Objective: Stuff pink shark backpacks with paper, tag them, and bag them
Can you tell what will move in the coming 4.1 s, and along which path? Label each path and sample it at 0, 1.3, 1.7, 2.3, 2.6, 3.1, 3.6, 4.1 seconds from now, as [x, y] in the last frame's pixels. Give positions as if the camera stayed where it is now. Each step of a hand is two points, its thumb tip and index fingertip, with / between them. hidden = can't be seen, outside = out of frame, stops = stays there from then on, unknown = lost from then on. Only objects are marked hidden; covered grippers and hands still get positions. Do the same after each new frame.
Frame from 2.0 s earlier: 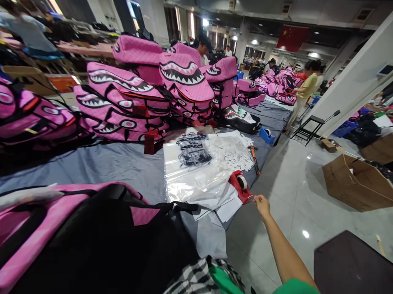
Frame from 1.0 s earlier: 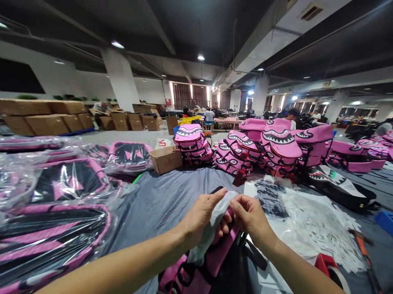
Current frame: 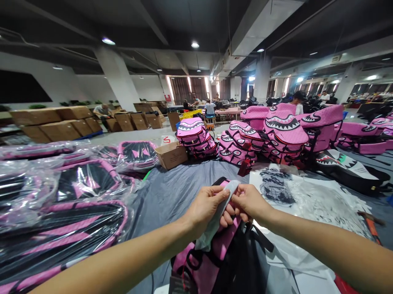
pink and black shark backpack: [218, 249] hidden [215, 195] stops
white paper handle wrap: [218, 214] hidden [207, 171] [210, 173] stops
white tissue paper sheet: hidden outside outside outside [292, 271] [255, 288] [233, 219] [237, 228]
black and red hang tag: [183, 285] [183, 285] [183, 285] [221, 221] [230, 230] [201, 239] [220, 226] [214, 226]
right hand: [220, 195]/[233, 198] [298, 264]/[298, 264] outside/[305, 287] [291, 275]/[296, 280] [294, 263]/[291, 261] [237, 242]/[237, 247] [225, 196]/[228, 200] [225, 192]/[227, 198]

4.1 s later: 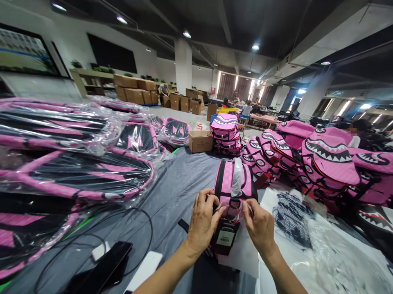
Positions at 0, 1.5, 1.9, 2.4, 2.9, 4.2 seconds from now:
white tissue paper sheet: [241, 245] [229, 249] [230, 249] [232, 250] [230, 247] [249, 242]
black and red hang tag: [226, 235] [218, 234] [223, 234] [224, 232] [225, 229] [228, 241]
left hand: [221, 205]/[219, 205] [228, 191]/[223, 204] [231, 203]/[226, 199] [222, 198]/[224, 201] [223, 200]/[230, 199] [249, 203]/[239, 216]
right hand: [244, 203]/[243, 208] [234, 196]/[233, 206] [238, 206]/[226, 202] [239, 202]/[229, 198] [230, 200]/[227, 198] [244, 206]/[239, 200]

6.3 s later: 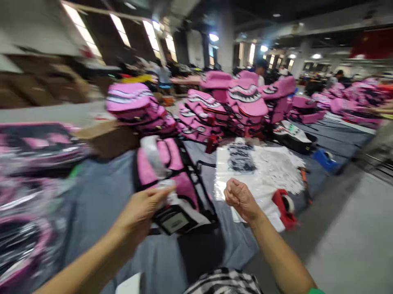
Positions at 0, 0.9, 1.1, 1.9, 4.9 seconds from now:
pink and black shark backpack: [169, 178] [169, 178] [169, 178] [169, 178] [183, 204]
white tissue paper sheet: [187, 212] [176, 209] [182, 209] [186, 221] hidden
black and red hang tag: [174, 220] [167, 222] [173, 220] [169, 237] hidden
left hand: [176, 186]/[169, 200] [160, 178]/[167, 195] [163, 178]/[169, 192] [167, 177]/[173, 196] [134, 193]/[133, 202]
right hand: [227, 185]/[229, 193] [168, 181]/[177, 183] [170, 183]/[178, 182] [162, 189]/[173, 197] [134, 202]/[136, 199]

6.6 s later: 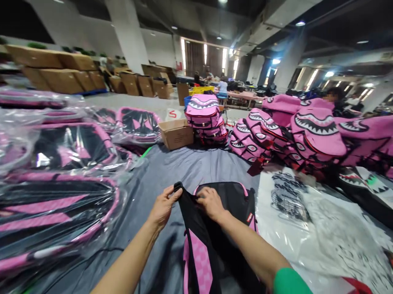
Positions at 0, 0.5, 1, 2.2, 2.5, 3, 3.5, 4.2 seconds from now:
pink and black shark backpack: [220, 241] [223, 226] [220, 225] [224, 229] [222, 229] [219, 231] [221, 226] [222, 240]
left hand: [182, 190]/[183, 189] [215, 188]/[213, 187] [244, 200]/[248, 199] [255, 199]/[256, 192] [248, 196]/[252, 196] [246, 246]/[248, 239] [214, 191]/[204, 182] [215, 206]/[214, 201]
right hand: [194, 207]/[194, 209] [245, 210]/[244, 214] [245, 193]/[247, 193] [263, 196]/[266, 194] [264, 196]/[265, 193] [238, 185]/[239, 182] [228, 193]/[228, 183] [231, 207]/[228, 200]

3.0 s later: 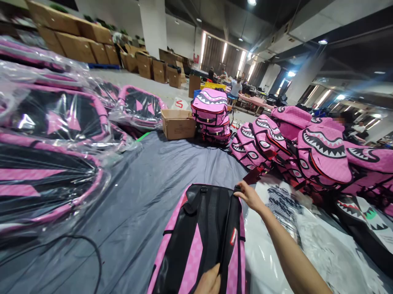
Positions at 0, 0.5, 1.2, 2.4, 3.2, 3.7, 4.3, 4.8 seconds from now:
pink and black shark backpack: [201, 243] [205, 235] [204, 250] [205, 240] [199, 237] [199, 252] [190, 272] [197, 264]
left hand: [229, 270]/[233, 260] [205, 195]/[197, 183] [203, 211]/[203, 205] [216, 205]/[215, 193] outside [196, 256]/[202, 239] outside/[199, 279] unknown
right hand: [233, 194]/[235, 191] [220, 200]/[222, 189] [220, 216]/[219, 207] [221, 215]/[223, 203] [202, 255]/[197, 247] outside [208, 281]/[213, 258] [262, 248]/[263, 252]

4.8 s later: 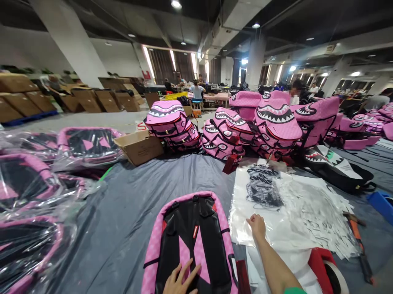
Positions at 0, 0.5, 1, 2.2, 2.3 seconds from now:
clear printed plastic bag: [259, 200] [256, 202] [235, 220] [230, 238] [232, 239]
right hand: [248, 217]/[250, 219] [267, 196]/[267, 204] [180, 258]/[178, 260] [176, 269]/[184, 268] [181, 284]/[179, 273]

